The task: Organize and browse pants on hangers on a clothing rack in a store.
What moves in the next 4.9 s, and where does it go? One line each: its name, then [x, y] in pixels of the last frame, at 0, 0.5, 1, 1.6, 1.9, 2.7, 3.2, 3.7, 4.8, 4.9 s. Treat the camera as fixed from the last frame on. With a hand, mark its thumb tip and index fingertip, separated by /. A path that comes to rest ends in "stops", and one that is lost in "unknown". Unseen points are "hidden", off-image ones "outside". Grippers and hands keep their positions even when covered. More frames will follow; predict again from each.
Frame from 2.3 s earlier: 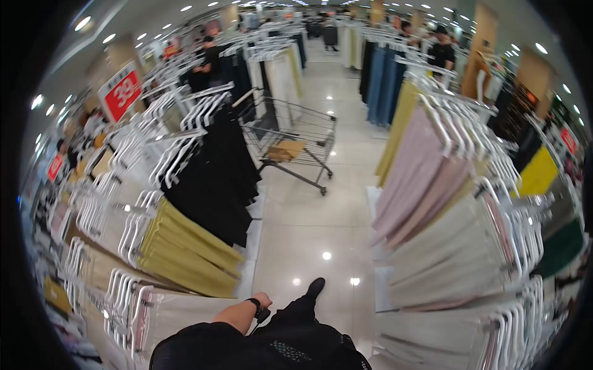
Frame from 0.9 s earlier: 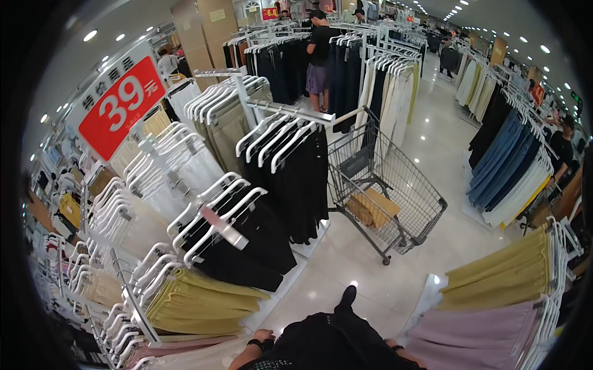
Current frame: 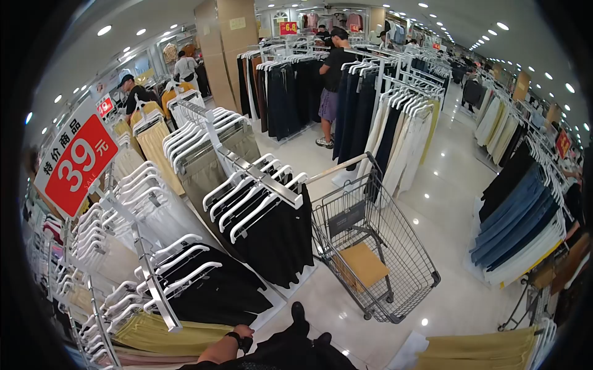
metal shopping cart: [369, 250] [371, 251] [371, 243] [369, 228] [375, 226] [346, 182] stops
black shorts on white hanger: [276, 236] [276, 236] [276, 236] [276, 236] [276, 236] [276, 236] [282, 239] [303, 253] [297, 261] [296, 258]
black shorts on white hanger: [257, 199] [257, 199] [257, 199] [257, 199] [257, 199] [257, 199] [257, 199] [257, 199] [258, 217] [260, 219]
left hand: [254, 333]/[251, 332] [262, 294]/[263, 299] [257, 327]/[253, 325] [262, 308]/[266, 311] [244, 264]/[246, 265] [244, 257]/[233, 252] [249, 284]/[243, 283] [243, 250]/[232, 241] [250, 249]/[242, 239] [251, 247]/[236, 234]
right hand: [354, 364]/[354, 366] [355, 291]/[356, 289] [348, 275]/[351, 271] [360, 263]/[360, 262] [365, 264]/[366, 260] [286, 179]/[281, 166] [278, 195]/[274, 192] [299, 206]/[291, 204] [275, 191]/[266, 190] [280, 195]/[271, 195]

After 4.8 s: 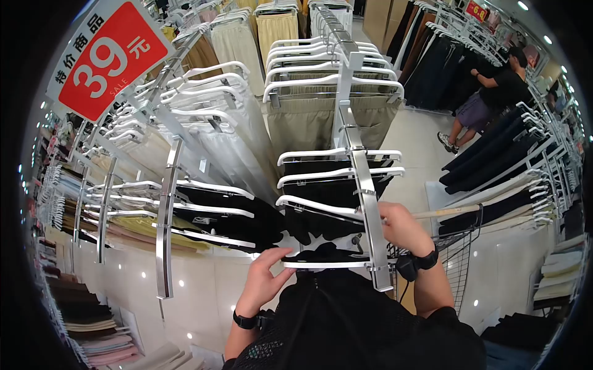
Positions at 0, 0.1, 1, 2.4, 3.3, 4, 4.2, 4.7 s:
black shorts on white hanger: [335, 268] [337, 266] [373, 274] [364, 272] [361, 270] [358, 272] stops
black shorts on white hanger: [332, 222] [332, 228] [374, 258] [368, 260] [366, 258] [360, 263] stops
black shorts on white hanger: [335, 185] [335, 185] [343, 200] [368, 247] [366, 248] [356, 251] stops
black shorts on white hanger: [335, 162] [335, 162] [335, 162] [344, 186] [366, 239] [358, 238] [357, 241] [359, 246]
left hand: [294, 269]/[293, 252] [296, 270]/[290, 245] [351, 289]/[346, 266] [349, 286]/[346, 264] [346, 280]/[345, 258] [354, 288]/[344, 260] stops
right hand: [373, 223]/[364, 212] [375, 234]/[365, 225] [392, 176]/[389, 160] [398, 159]/[397, 142] [418, 235]/[408, 229] [408, 255]/[401, 243] stops

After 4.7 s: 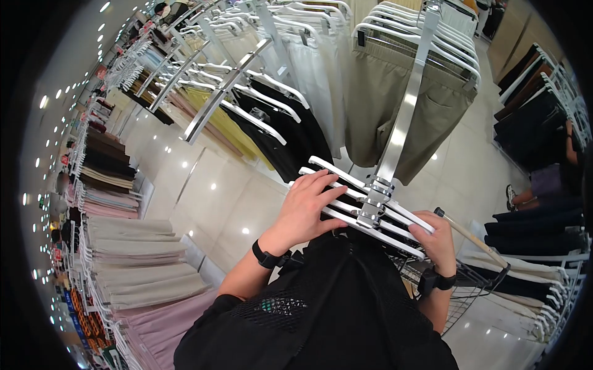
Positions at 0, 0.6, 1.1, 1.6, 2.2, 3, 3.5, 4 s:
black shorts on white hanger: [369, 206] [378, 212] [371, 212] [367, 206] [350, 203] [358, 184] [372, 168] [383, 141]
black shorts on white hanger: [372, 194] [374, 200] [373, 199] [378, 165] [379, 137] [397, 115] stops
left hand: [341, 224]/[345, 188] [340, 224]/[344, 191] [335, 223]/[340, 196] [314, 223]/[317, 199] [309, 220]/[311, 196] [317, 205]/[318, 181] [313, 209]/[308, 177] [315, 203]/[313, 175]
right hand: [411, 226]/[410, 220] [410, 232]/[408, 223] [423, 223]/[417, 214] [442, 160]/[434, 162] [442, 133]/[437, 131] [427, 216]/[425, 203] [435, 194]/[432, 186] [438, 161]/[437, 155]

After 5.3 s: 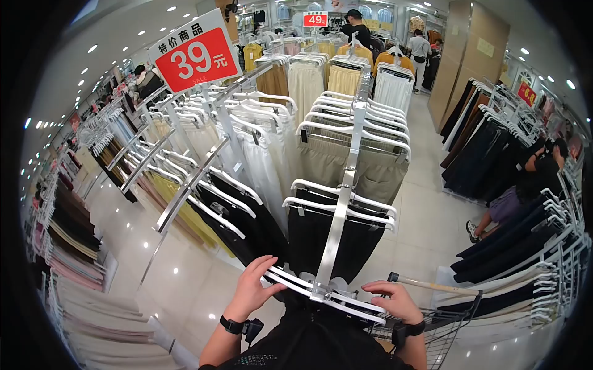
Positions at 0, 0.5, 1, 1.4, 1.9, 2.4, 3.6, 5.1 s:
black shorts on white hanger: [320, 303] [313, 301] [313, 302] [324, 299] [323, 301] [324, 296] [318, 259] [318, 259]
black shorts on white hanger: [324, 293] [317, 290] [317, 283] [330, 251] [330, 236] stops
left hand: [286, 287]/[278, 259] [277, 290]/[267, 262] [271, 293]/[253, 266] [278, 290]/[277, 279] [277, 290]/[275, 280] [280, 282]/[279, 271] [279, 285]/[274, 268] [160, 187]/[178, 178]
right hand: [372, 302]/[366, 290] [365, 305]/[359, 297] [366, 289]/[362, 283] [376, 248]/[373, 243] [390, 253]/[389, 243] [369, 297]/[367, 288] [382, 276]/[390, 259] [327, 311]/[340, 302]

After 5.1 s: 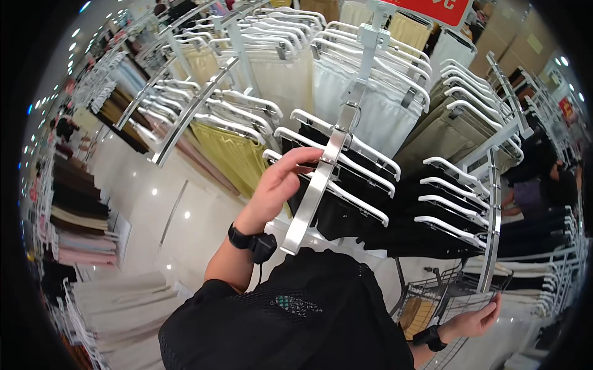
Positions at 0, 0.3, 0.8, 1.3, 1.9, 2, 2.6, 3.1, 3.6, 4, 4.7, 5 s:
black shorts on white hanger: [329, 208] [329, 208] [313, 225] [299, 249] [296, 249] [296, 249] [298, 245] stops
black shorts with tag on white hanger: [334, 169] [334, 169] [334, 169] [334, 169] [334, 169] [334, 169] [320, 178] [317, 174] [308, 204] [302, 216] stops
black shorts on white hanger: [345, 148] [345, 148] [345, 148] [345, 148] [345, 148] [345, 148] [345, 148] [345, 148] [345, 148] [345, 148] [345, 148] [330, 161]
left hand: [299, 176]/[321, 152] [306, 230]/[324, 163] [290, 270]/[306, 214] [290, 259]/[289, 250] [287, 257]/[290, 249] [288, 259]/[291, 250] [285, 258]/[289, 251] [284, 257]/[290, 249] [284, 259]/[290, 252] [286, 257]/[290, 249] stops
right hand: [494, 303]/[498, 294] [429, 277]/[437, 263] [353, 240]/[358, 227] [337, 271]/[338, 256] [351, 257]/[355, 238] [367, 235]/[372, 216] [370, 185]/[375, 172] [358, 191]/[358, 182] [350, 227]/[349, 218] [343, 242]/[341, 233] [357, 224]/[361, 203] [377, 161]/[389, 144]

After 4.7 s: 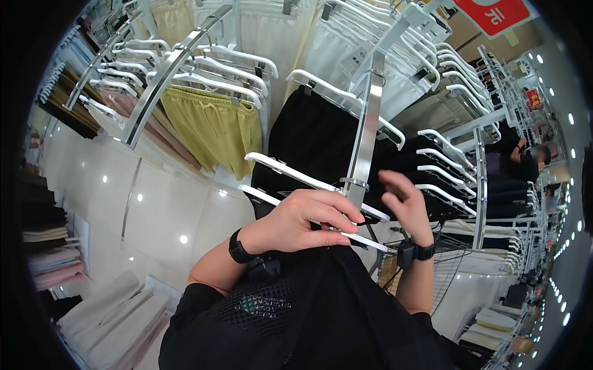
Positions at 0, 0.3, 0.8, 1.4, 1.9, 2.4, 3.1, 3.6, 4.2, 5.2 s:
black shorts on white hanger: [315, 225] [308, 224] [318, 217] [307, 220] [308, 221] [295, 224] [315, 218] [315, 222] [316, 220] [327, 175]
black shorts with tag on white hanger: [313, 189] [313, 189] [313, 189] [313, 189] [313, 189] [313, 189] [313, 185] [333, 143] [343, 129] [343, 129]
black shorts on white hanger: [329, 134] [328, 128] [320, 133] [316, 166] [330, 144] [325, 127] [346, 100] stops
left hand: [344, 241]/[353, 232] [344, 241]/[353, 232] [343, 240]/[353, 231] [341, 241]/[353, 231] [342, 240]/[351, 231] [342, 242]/[352, 231] [341, 241]/[351, 230] [342, 240]/[353, 231] [342, 241]/[352, 231] [341, 236]/[352, 210]
right hand: [383, 195]/[384, 174] [388, 131]/[399, 116] [372, 145]/[369, 138] [374, 198]/[369, 189] [390, 154]/[388, 147] [397, 127]/[401, 119] [372, 213]/[369, 201] [388, 151]/[387, 145] [409, 173]/[415, 157] [382, 182]/[382, 178]

